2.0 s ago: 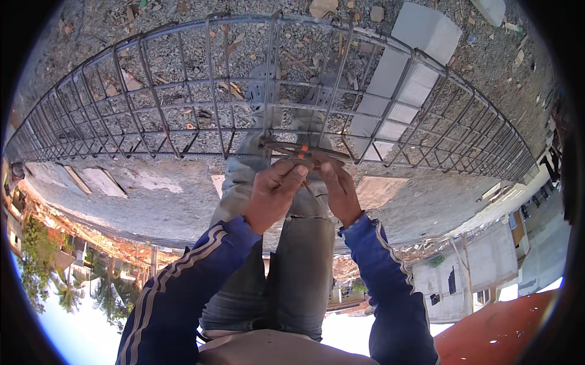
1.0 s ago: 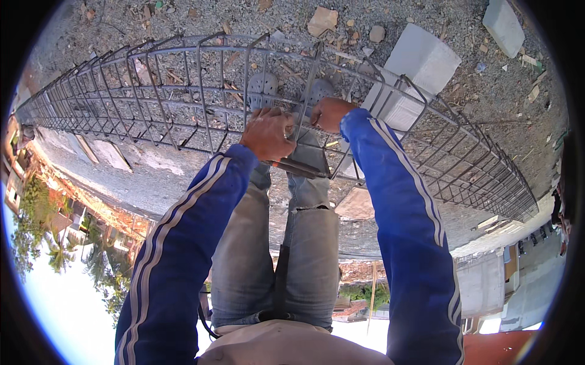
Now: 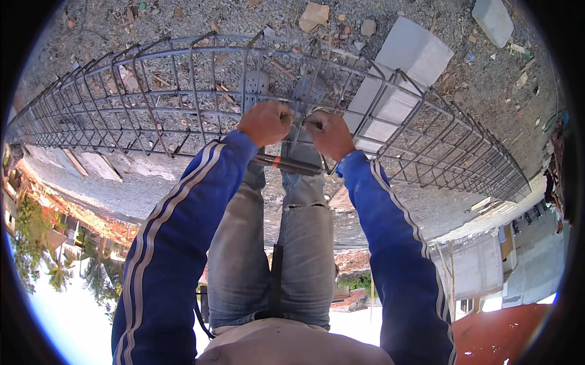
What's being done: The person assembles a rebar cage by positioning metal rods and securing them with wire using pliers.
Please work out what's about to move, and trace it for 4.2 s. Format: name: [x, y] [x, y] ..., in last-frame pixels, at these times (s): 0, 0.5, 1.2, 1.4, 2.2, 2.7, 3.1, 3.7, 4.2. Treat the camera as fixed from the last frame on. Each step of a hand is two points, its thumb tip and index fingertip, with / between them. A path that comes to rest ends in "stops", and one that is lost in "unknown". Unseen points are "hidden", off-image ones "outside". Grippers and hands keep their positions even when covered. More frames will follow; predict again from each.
pliers with orange bands: [279, 162] [279, 162] [279, 162] [279, 162] [295, 162] [270, 171] [313, 196] [343, 163] [350, 156]
thin tie wire: [299, 123] [299, 124] [304, 126] [307, 129] [298, 147] [315, 182] [322, 187] [335, 196] [339, 196]
left hand: [289, 118]/[286, 116] [298, 112]/[291, 105] [302, 112]/[301, 120] [302, 117]/[300, 123] [279, 138]/[277, 137] [253, 156]/[256, 162] [305, 142]/[307, 152] [326, 141]/[330, 156] [325, 134]/[338, 151]
right hand: [307, 126]/[309, 126] [301, 128]/[304, 126] [294, 141]/[307, 127] [300, 138]/[311, 133] [296, 169]/[299, 155] [267, 187]/[273, 168] [302, 195]/[304, 182] [329, 177]/[345, 184] [334, 165]/[350, 178]

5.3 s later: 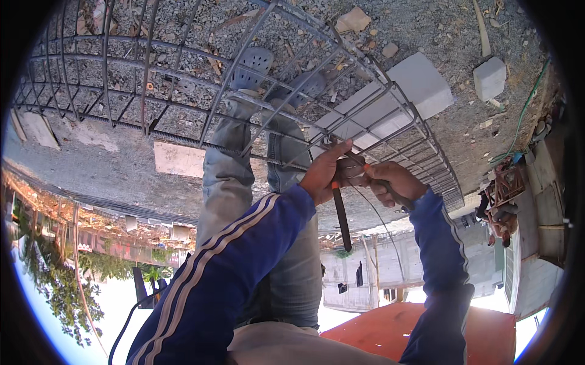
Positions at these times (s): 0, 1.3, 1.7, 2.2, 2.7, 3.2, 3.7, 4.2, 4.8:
pliers with orange bands: [352, 175] [351, 169] [330, 186] [347, 167] [344, 172] [321, 174] [310, 162] [328, 199] hidden
thin tie wire: [370, 205] hidden hidden hidden hidden hidden [297, 220] [239, 230] hidden
left hand: [349, 139]/[354, 151] [348, 145]/[347, 151] [340, 150]/[343, 166] [344, 131]/[345, 146] [350, 140]/[352, 144] [307, 146]/[320, 153] [281, 169]/[283, 167] [228, 211]/[230, 207] [182, 272]/[184, 256]
right hand: [370, 166]/[367, 185] [356, 184]/[364, 170] [313, 213]/[315, 214] [334, 196]/[335, 193] [328, 183]/[327, 188] [309, 186]/[309, 180] [320, 177]/[328, 158] [320, 216]/[327, 205] [341, 235]/[344, 230]

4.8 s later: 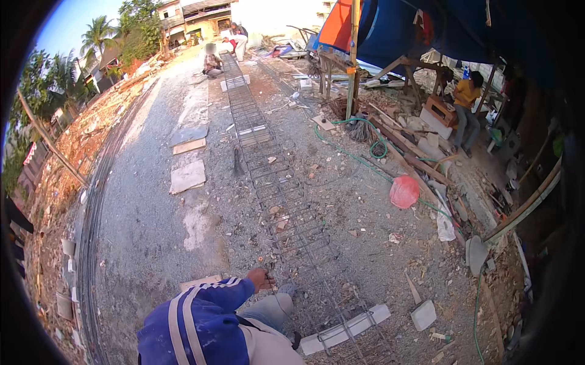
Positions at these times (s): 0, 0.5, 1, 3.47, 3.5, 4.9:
pliers with orange bands: hidden hidden [353, 285] hidden hidden [348, 234]
thin tie wire: hidden hidden [187, 298] [43, 117] [60, 102] [389, 263]
left hand: [265, 270]/[269, 273] [222, 241]/[227, 241] [160, 274]/[162, 272] [49, 172]/[75, 107] [59, 169]/[87, 104] [362, 305]/[349, 290]
right hand: [331, 326]/[332, 327] [347, 314]/[350, 315] [354, 296]/[359, 296] [333, 318]/[333, 325] [333, 322]/[333, 329] [359, 241]/[356, 235]

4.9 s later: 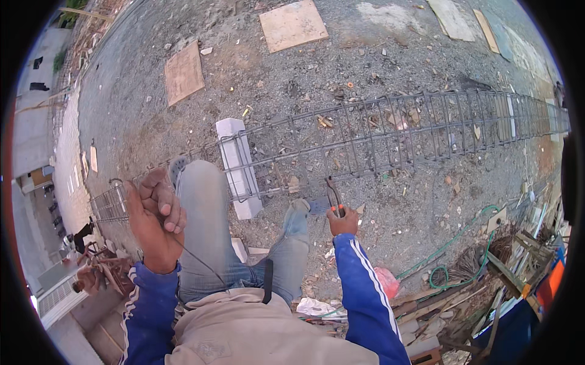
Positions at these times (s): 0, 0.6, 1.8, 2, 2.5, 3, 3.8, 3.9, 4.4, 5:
pliers with orange bands: [335, 201] [322, 168] [302, 189] stops
thin tie wire: [187, 251] [269, 239] [294, 185] stops
left hand: [125, 183]/[162, 171] [233, 216]/[252, 213] [291, 188]/[282, 183] [292, 189]/[285, 183] [292, 193]/[290, 190] [285, 190]/[287, 187] [286, 180]/[285, 176] [288, 179]/[287, 177] [293, 179]/[294, 176] [289, 187]/[289, 182]
right hand: [329, 212]/[342, 211] [323, 175]/[336, 169] [310, 177]/[307, 172] [310, 168]/[308, 165] [303, 177]/[300, 173] [293, 177]/[296, 173] [288, 188]/[290, 186] [288, 188]/[290, 186] [287, 191]/[292, 187] [293, 189]/[293, 186]

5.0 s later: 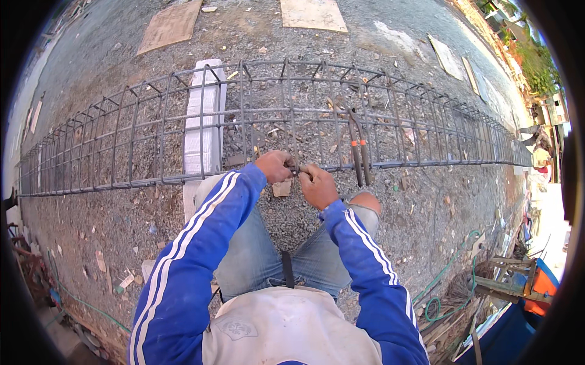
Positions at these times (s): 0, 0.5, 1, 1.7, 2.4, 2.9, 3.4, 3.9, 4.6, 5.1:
pliers with orange bands: [358, 143] [358, 143] [358, 143] [358, 143] [358, 143] [358, 143] [358, 143] [358, 143] [360, 144] [366, 177]
thin tie wire: [297, 170] [296, 170] [294, 169] [292, 171] [294, 170] [292, 171] [282, 175] [281, 169] [290, 175] [288, 181]
left hand: [290, 174]/[288, 168] [288, 170]/[289, 165] [292, 188]/[288, 184] [281, 166]/[275, 167] [290, 165]/[285, 163] [297, 163]/[290, 174] [282, 165]/[282, 173] [286, 166]/[277, 169] [296, 174]/[288, 178] [288, 186]/[294, 189]
right hand: [303, 174]/[302, 170] [304, 173]/[303, 171] [301, 162]/[300, 160] [294, 172]/[300, 172] [289, 171]/[296, 174] [297, 176]/[300, 173] [299, 195]/[298, 188] [282, 175]/[284, 176] [350, 159]/[365, 139] [352, 184]/[352, 183]

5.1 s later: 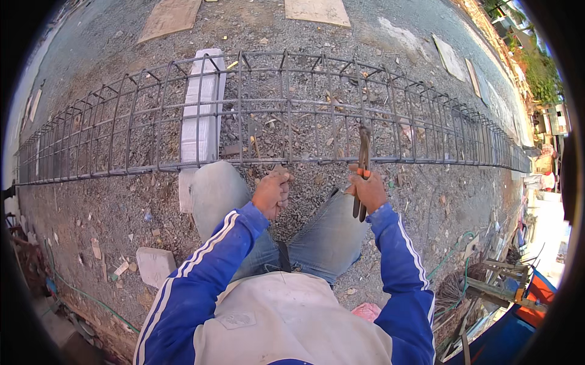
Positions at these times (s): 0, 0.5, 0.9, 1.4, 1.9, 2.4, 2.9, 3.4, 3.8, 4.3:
pliers with orange bands: [364, 172] [319, 201] [321, 196] [314, 203] [323, 139] [323, 190] [332, 177] [330, 177] [328, 177] [326, 153]
thin tie wire: [286, 172] [290, 226] [306, 219] [316, 220] [326, 222] [337, 223] hidden hidden hidden hidden
left hand: [286, 176]/[292, 180] [311, 174]/[318, 182] [312, 167]/[318, 171] [315, 171]/[323, 178] [315, 137]/[334, 144] [316, 165]/[324, 173] [320, 158]/[332, 161] [321, 161]/[335, 165] [318, 161]/[323, 164] [310, 143]/[323, 146]
right hand: [350, 178]/[350, 178] [313, 210]/[318, 213] [321, 211]/[333, 204] [322, 227]/[325, 222] [351, 128]/[337, 121] [340, 217]/[343, 213] [353, 195]/[363, 189] [354, 196]/[348, 185] [359, 200]/[358, 178] [356, 158]/[347, 142]

